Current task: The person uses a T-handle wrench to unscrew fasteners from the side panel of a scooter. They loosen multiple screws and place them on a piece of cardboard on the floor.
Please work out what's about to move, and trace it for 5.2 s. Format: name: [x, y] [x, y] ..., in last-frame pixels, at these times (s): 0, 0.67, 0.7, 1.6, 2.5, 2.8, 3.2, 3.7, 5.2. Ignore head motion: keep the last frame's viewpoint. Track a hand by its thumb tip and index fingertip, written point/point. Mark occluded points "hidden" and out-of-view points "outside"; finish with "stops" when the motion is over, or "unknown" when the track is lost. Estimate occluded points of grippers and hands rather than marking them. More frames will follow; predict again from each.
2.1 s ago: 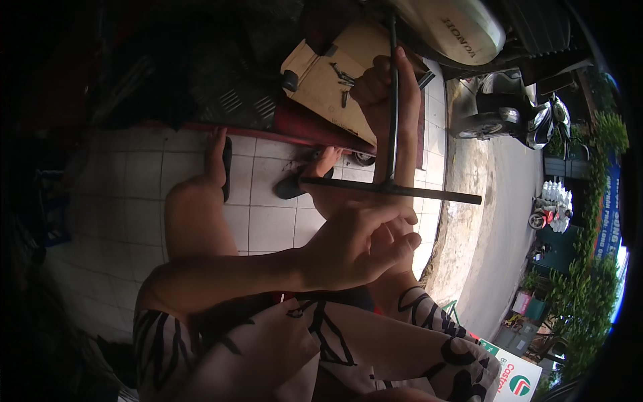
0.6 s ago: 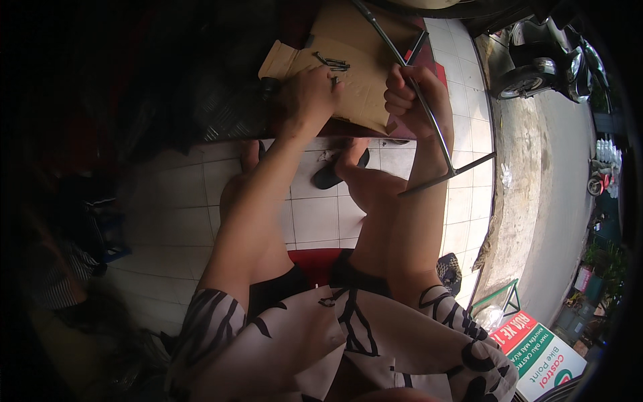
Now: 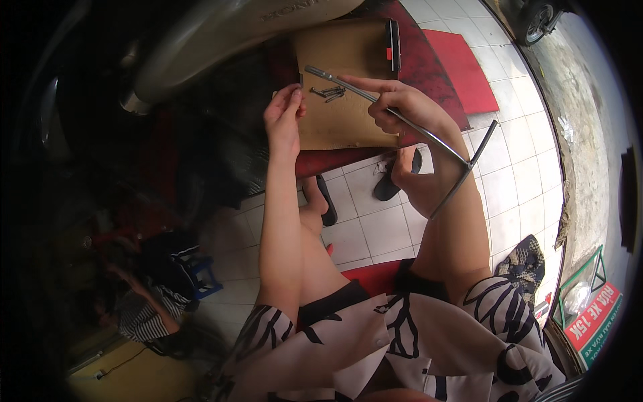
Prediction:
metal T-handle socket wrench: [402, 117] [388, 130] [389, 130] [393, 133] [434, 106] [414, 101] [378, 109] [372, 102] [381, 113]
small steel bolt: [300, 89] [288, 98] [288, 98] [285, 98] [355, 19] [342, 12] [338, 11] hidden hidden
left hand: [299, 93]/[300, 87] [291, 99]/[296, 91] [291, 99]/[296, 91] [292, 100]/[289, 95] [352, 25]/[360, 26] [339, 19]/[348, 21] [331, 18]/[342, 19] [356, 162]/[366, 149] [449, 220]/[449, 180]
right hand: [382, 109]/[344, 84] [374, 126]/[338, 105] [374, 127]/[338, 105] [377, 133]/[339, 109] [427, 91]/[399, 53] [409, 83]/[384, 46] [375, 86]/[363, 45] [360, 68]/[349, 41] [363, 93]/[393, 117]

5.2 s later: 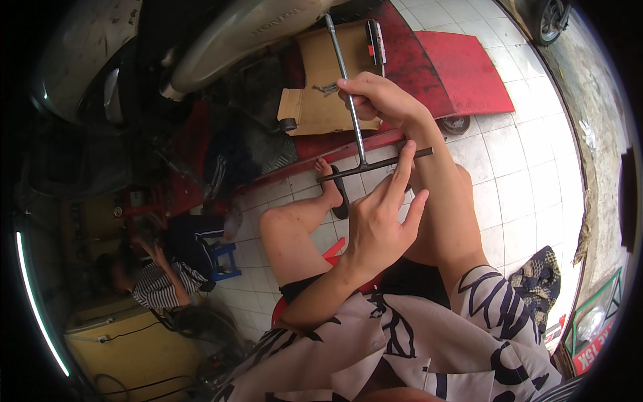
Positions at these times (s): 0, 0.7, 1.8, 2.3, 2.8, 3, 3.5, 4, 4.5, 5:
left hand: [418, 190]/[407, 146] [391, 202]/[366, 150] [350, 169]/[345, 149] [378, 195]/[371, 164] [390, 204]/[373, 151] [402, 206]/[393, 160] [376, 197]/[338, 148] [405, 202]/[399, 157] [364, 177]/[371, 168] [350, 169]/[349, 164]
right hand: [338, 80]/[368, 99] [336, 67]/[360, 91] [331, 90]/[362, 104] [331, 76]/[354, 95] [332, 67]/[355, 92] [339, 63]/[364, 86] [340, 57]/[359, 82] [345, 57]/[356, 85] [339, 57]/[358, 83] [336, 77]/[367, 93]

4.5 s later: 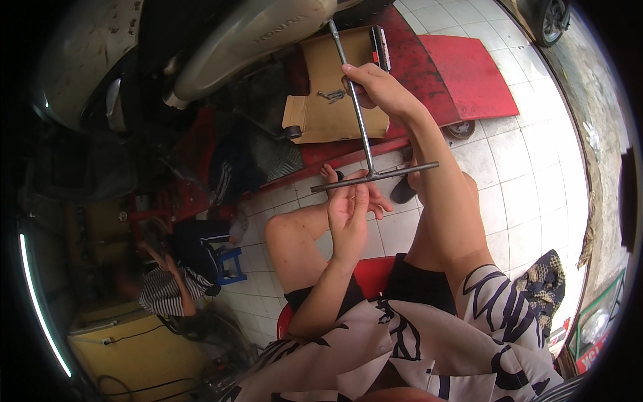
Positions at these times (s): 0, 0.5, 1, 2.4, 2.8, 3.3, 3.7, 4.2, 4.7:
metal T-handle socket wrench: [354, 96] [349, 98] [354, 96] [343, 98] [348, 96] [361, 93] [349, 95] [339, 96] [358, 93]
left hand: [369, 187]/[376, 177] [355, 180]/[354, 175] [415, 200]/[411, 160] [357, 197]/[346, 173] [347, 197]/[305, 162] [433, 196]/[409, 135] [416, 194]/[403, 156] [340, 182]/[367, 155] [376, 170]/[342, 137]
right hand: [343, 65]/[362, 91] [339, 85]/[371, 101] [344, 84]/[373, 100] [336, 68]/[361, 91] [337, 64]/[359, 86] [344, 59]/[359, 88] [338, 62]/[348, 93] [332, 60]/[345, 88] [343, 57]/[360, 85]

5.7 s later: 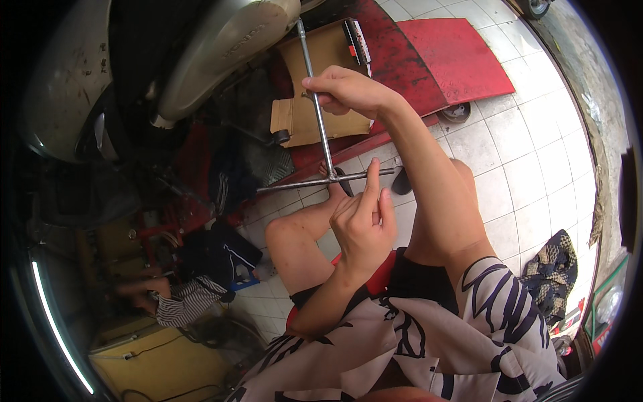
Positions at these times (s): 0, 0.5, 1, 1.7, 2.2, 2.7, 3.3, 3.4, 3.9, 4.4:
metal T-handle socket wrench: [315, 98] [315, 96] [333, 92] [320, 93] [314, 97] [315, 96] [327, 89] [325, 90] [318, 92] [310, 95]
left hand: [382, 195]/[376, 161] [324, 189]/[341, 163] [342, 174]/[350, 147] [345, 170]/[332, 142] [380, 196]/[391, 181] [330, 174]/[382, 152] [345, 186]/[373, 192] [344, 180]/[392, 184] [329, 169]/[347, 155] [339, 185]/[360, 157]
right hand: [304, 82]/[335, 97] [302, 75]/[333, 93] [316, 69]/[343, 90] [312, 86]/[350, 96] [303, 89]/[335, 100] [306, 80]/[336, 96] [314, 70]/[344, 88] [313, 71]/[344, 89] [308, 74]/[340, 93] [302, 85]/[337, 96]

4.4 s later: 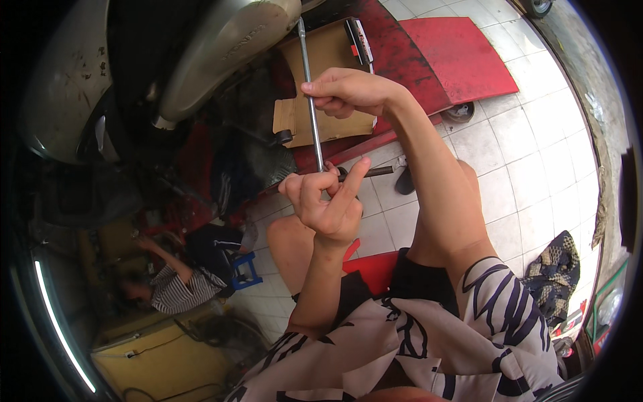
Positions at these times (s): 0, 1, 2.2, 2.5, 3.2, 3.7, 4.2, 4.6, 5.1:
metal T-handle socket wrench: [310, 96] [325, 93] [322, 94] [324, 94] [331, 91] [317, 95] [321, 92] [333, 92] [337, 95]
left hand: [340, 186]/[361, 159] [333, 160]/[411, 128] [391, 208]/[399, 195] [351, 184]/[410, 180] [336, 164]/[402, 130] [330, 169]/[340, 140] [321, 133]/[326, 154] [350, 130]/[378, 132] [357, 135]/[382, 140]
right hand: [302, 87]/[338, 97] [315, 76]/[346, 91] [308, 79]/[341, 92] [310, 77]/[341, 92] [318, 66]/[334, 91] [309, 74]/[314, 100] [312, 66]/[317, 95] [321, 67]/[327, 96] [324, 60]/[327, 79]

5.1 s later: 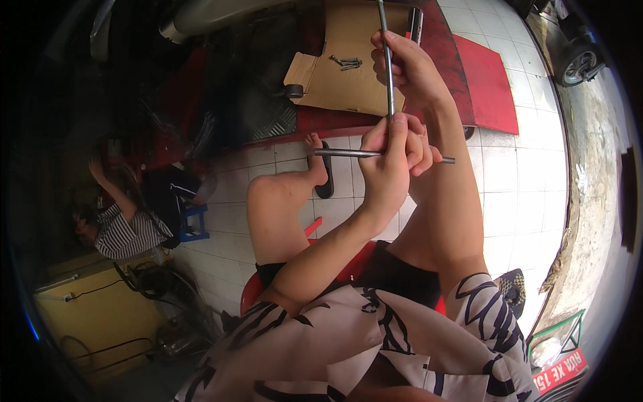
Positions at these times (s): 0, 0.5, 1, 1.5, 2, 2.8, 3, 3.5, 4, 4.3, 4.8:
metal T-handle socket wrench: [389, 70] [424, 80] [414, 90] [398, 93] [403, 98] [450, 80] [473, 55] [481, 55] [481, 52] [467, 47] [434, 34]
small steel bolt: [335, 59] [333, 62] [339, 64] [319, 43] [324, 42] outside outside outside outside hidden hidden
left hand: [401, 117]/[422, 131] [331, 72]/[333, 58] [337, 66]/[336, 61] [324, 48]/[329, 46] [326, 49]/[333, 49] [375, 8]/[375, 5] outside outside outside outside outside
right hand: [384, 32]/[378, 50] [411, 58]/[423, 77] [398, 71]/[389, 82] [381, 78]/[375, 93] [377, 78]/[372, 94] [461, 97]/[455, 126] [480, 58]/[479, 90] [479, 25]/[487, 63] [476, 25]/[485, 59] [460, 14]/[467, 49] [450, 24]/[444, 70]

